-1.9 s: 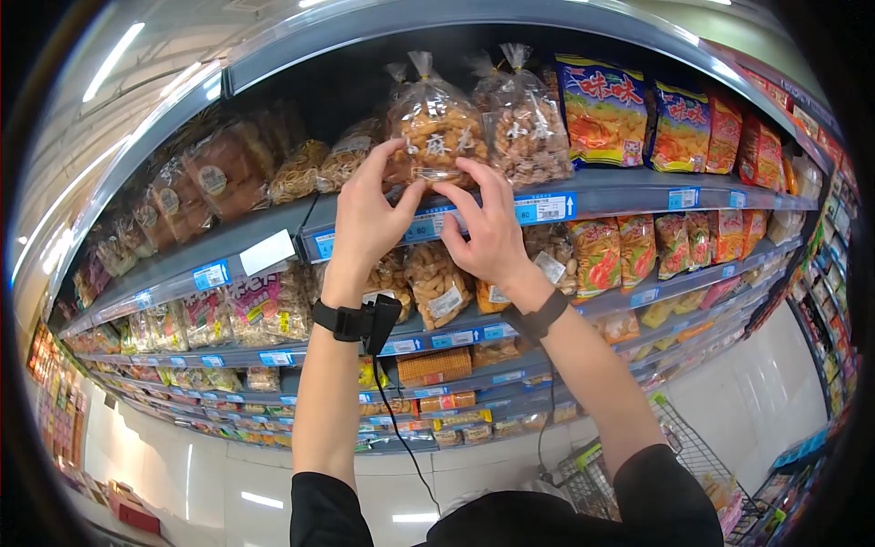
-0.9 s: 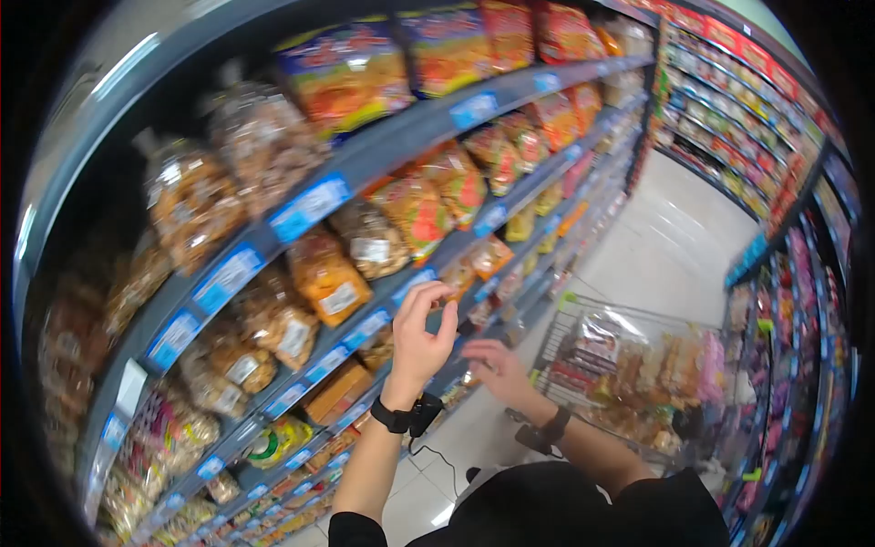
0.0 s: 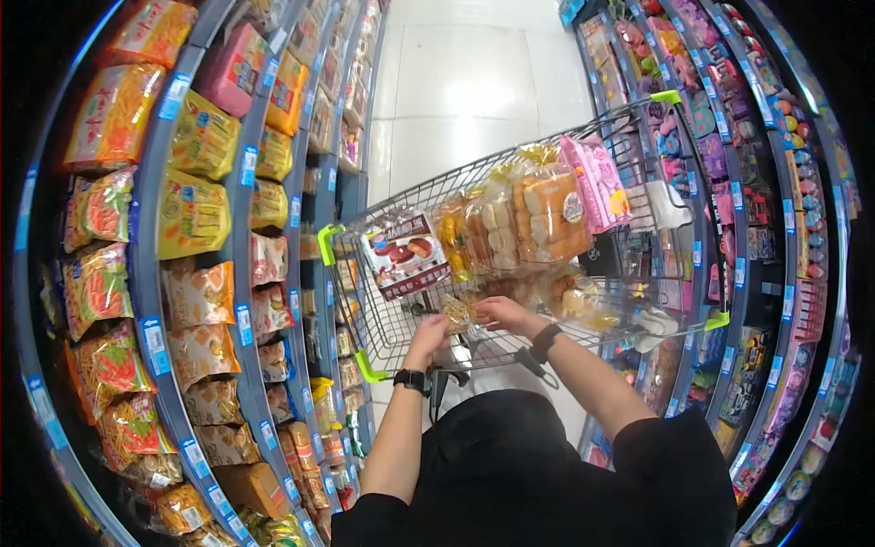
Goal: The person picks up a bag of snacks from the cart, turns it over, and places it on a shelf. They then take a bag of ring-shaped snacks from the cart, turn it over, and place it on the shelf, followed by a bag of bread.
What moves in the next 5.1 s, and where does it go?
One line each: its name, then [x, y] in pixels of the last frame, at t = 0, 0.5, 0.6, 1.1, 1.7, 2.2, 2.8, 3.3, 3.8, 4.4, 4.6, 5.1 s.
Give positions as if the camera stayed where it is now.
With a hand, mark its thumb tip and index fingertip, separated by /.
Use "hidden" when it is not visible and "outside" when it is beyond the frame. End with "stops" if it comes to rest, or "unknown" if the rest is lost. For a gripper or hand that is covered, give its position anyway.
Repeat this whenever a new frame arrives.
clear bag of ring-shaped snacks with yellow logo: [458, 315] [452, 304] [455, 308] [436, 318] [337, 500] outside outside outside outside outside outside outside
left hand: [451, 318]/[452, 319] [453, 311]/[455, 316] [456, 317]/[457, 318] [423, 334]/[427, 308] [347, 515]/[316, 488] outside outside outside outside outside outside outside
right hand: [478, 305]/[473, 306] [452, 322]/[466, 321] [460, 326]/[472, 322] [449, 327]/[459, 327] [320, 513]/[292, 467] outside outside outside outside outside outside outside

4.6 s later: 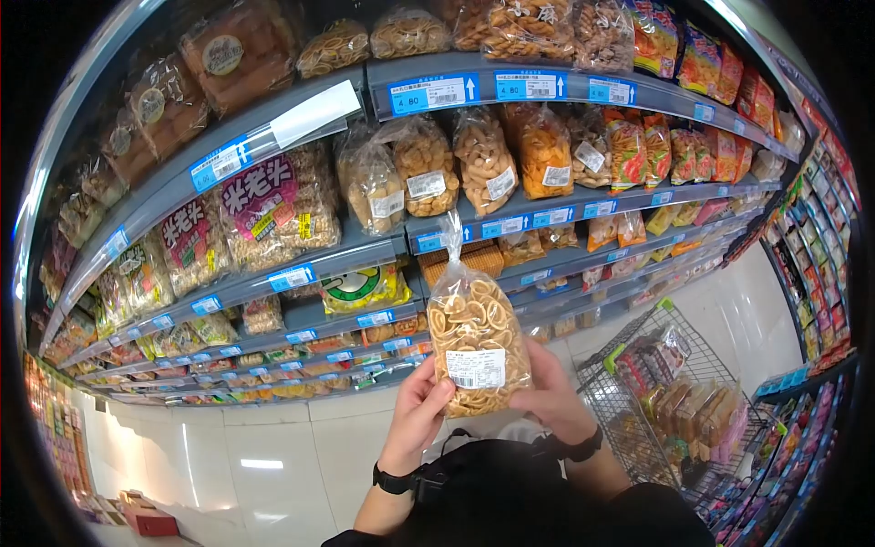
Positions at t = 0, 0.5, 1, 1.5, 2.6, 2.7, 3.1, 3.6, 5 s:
clear bag of ring-shaped snacks with yellow logo: [476, 342] [473, 327] [437, 337] [448, 336] [460, 325] [461, 327] [473, 333] [473, 331] [458, 347]
left hand: [450, 384]/[456, 347] [448, 369]/[428, 329] [439, 374]/[423, 332] [457, 378]/[435, 333] [449, 375]/[439, 341] [451, 379]/[442, 344] [459, 380]/[453, 347] [458, 377]/[452, 348] [433, 369]/[428, 343]
right hand: [508, 404]/[495, 333] [493, 390]/[490, 319] [485, 364]/[475, 333] [487, 364]/[465, 345] [495, 363]/[490, 321] [493, 363]/[490, 322] [502, 366]/[501, 327] [502, 363]/[499, 326] [493, 358]/[485, 330]

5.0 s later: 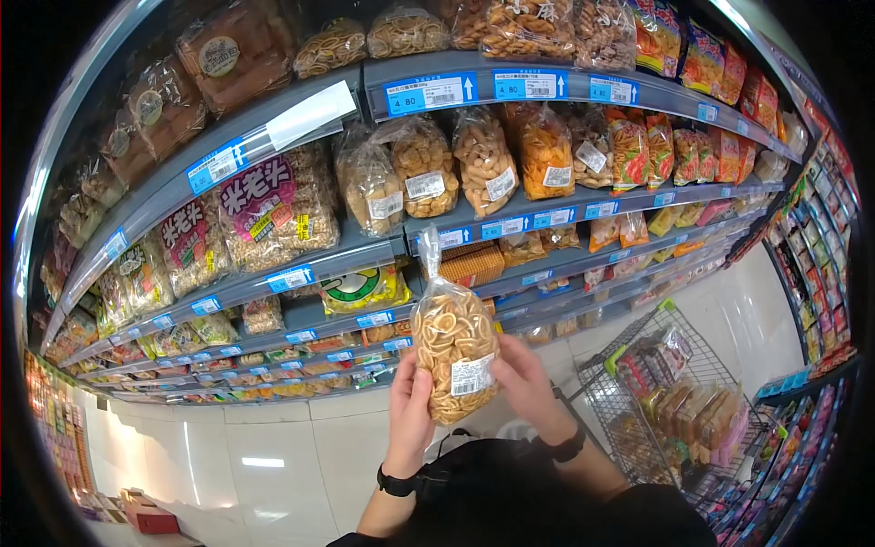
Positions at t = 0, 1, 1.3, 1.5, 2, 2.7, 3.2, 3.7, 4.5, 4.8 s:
clear bag of ring-shaped snacks with yellow logo: [455, 350] [460, 345] [470, 339] [471, 332] [450, 373] [462, 352] [463, 349] [467, 369] [474, 366] [469, 352]
left hand: [430, 373]/[426, 346] [437, 380]/[422, 350] [444, 386]/[418, 359] [456, 387]/[429, 352] [439, 386]/[432, 357] [453, 385]/[436, 350] [457, 387]/[432, 342] [453, 392]/[437, 348] [429, 386]/[429, 355] [428, 377]/[434, 355]
right hand: [491, 362]/[483, 334] [491, 367]/[476, 346] [495, 363]/[486, 343] [503, 362]/[499, 331] [486, 382]/[484, 341] [493, 370]/[487, 335] [496, 367]/[491, 330] [504, 375]/[492, 341] [523, 368]/[507, 325] [491, 376]/[480, 353]

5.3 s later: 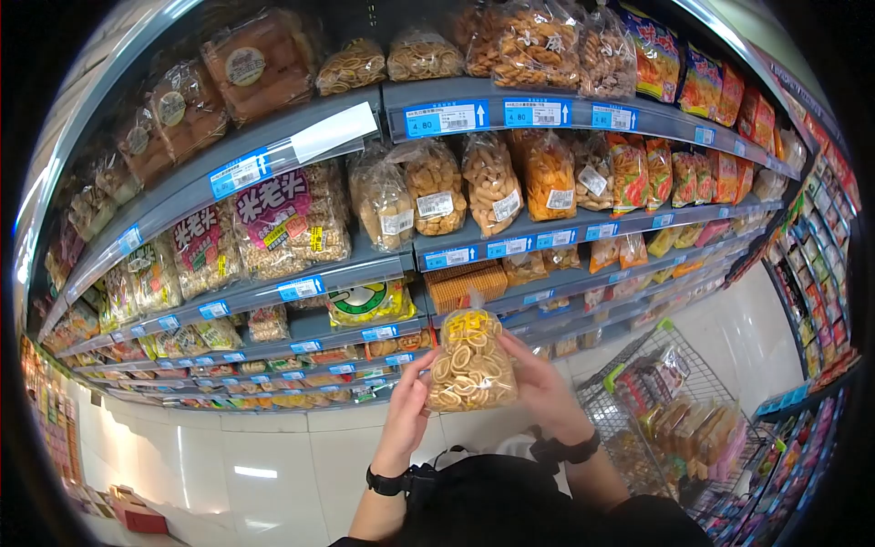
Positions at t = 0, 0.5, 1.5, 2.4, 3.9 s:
clear bag of ring-shaped snacks with yellow logo: [472, 361] [479, 251] [438, 31] [441, 46] [441, 46]
left hand: [425, 380]/[433, 350] [460, 345]/[437, 286] [414, 64]/[398, 32] [473, 139]/[466, 86] [646, 431]/[641, 433]
right hand: [505, 384]/[500, 336] [518, 314]/[526, 256] [459, 76]/[480, 40] [512, 179]/[545, 123] [659, 431]/[656, 438]

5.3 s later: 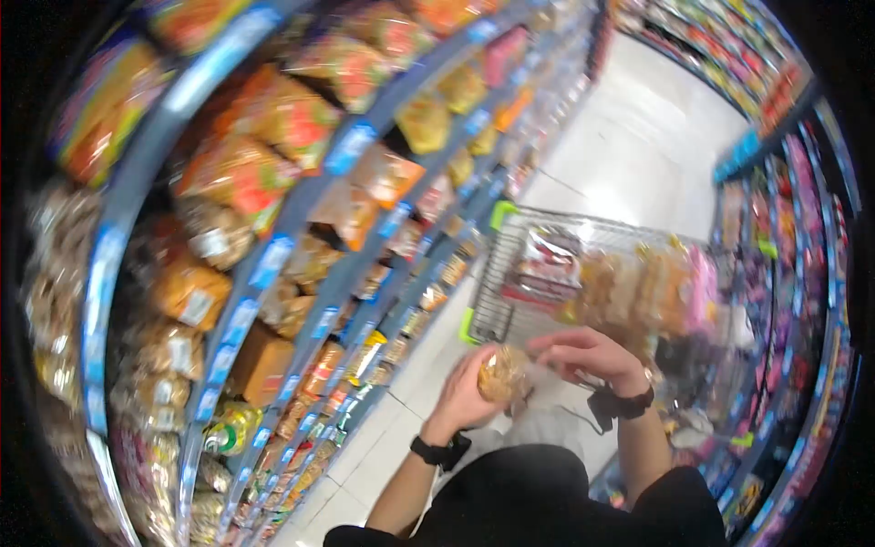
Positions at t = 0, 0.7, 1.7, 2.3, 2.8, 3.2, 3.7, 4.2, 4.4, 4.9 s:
clear bag of ring-shaped snacks with yellow logo: [503, 375] [264, 509] [213, 506] [214, 501] [216, 501] [217, 514] [231, 505] [234, 507] [233, 505] [228, 512]
left hand: [509, 396]/[495, 347] [256, 529]/[243, 499] [233, 532]/[213, 509] [232, 529]/[211, 512] [234, 535]/[209, 515] [240, 542]/[216, 511] outside/[218, 515] outside/[225, 515] [254, 545]/[224, 513] [239, 538]/[228, 518]
right hand: [554, 352]/[535, 346] [302, 519]/[280, 487] [240, 531]/[227, 504] [245, 523]/[232, 499] [248, 507]/[236, 488] [249, 528]/[226, 513] [261, 508]/[255, 492] [259, 510]/[250, 494] [259, 511]/[250, 493] [249, 516]/[242, 491]

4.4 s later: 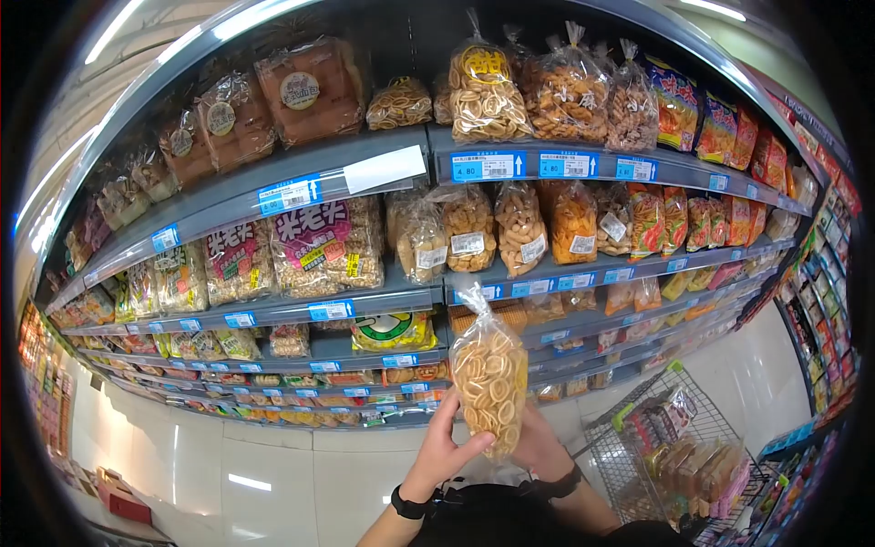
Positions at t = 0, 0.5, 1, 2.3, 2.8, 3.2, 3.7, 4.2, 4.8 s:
clear bag of ring-shaped snacks with yellow logo: [489, 383] [460, 385] [464, 385] [474, 383] [475, 387] [478, 385] [477, 376] [463, 376] [474, 372]
left hand: [492, 435]/[470, 381] [455, 418]/[445, 390] [445, 410]/[440, 383] [479, 424]/[434, 376] [484, 429]/[435, 381] [484, 429]/[437, 382] [478, 425]/[443, 384] [458, 414]/[430, 388] [467, 414]/[441, 386]
right hand: [513, 408]/[492, 389] [514, 403]/[496, 380] [510, 389]/[460, 390] [523, 397]/[506, 377] [508, 395]/[476, 390] [511, 394]/[480, 390] [523, 394]/[510, 375] [511, 392]/[478, 385] [523, 381]/[482, 373]

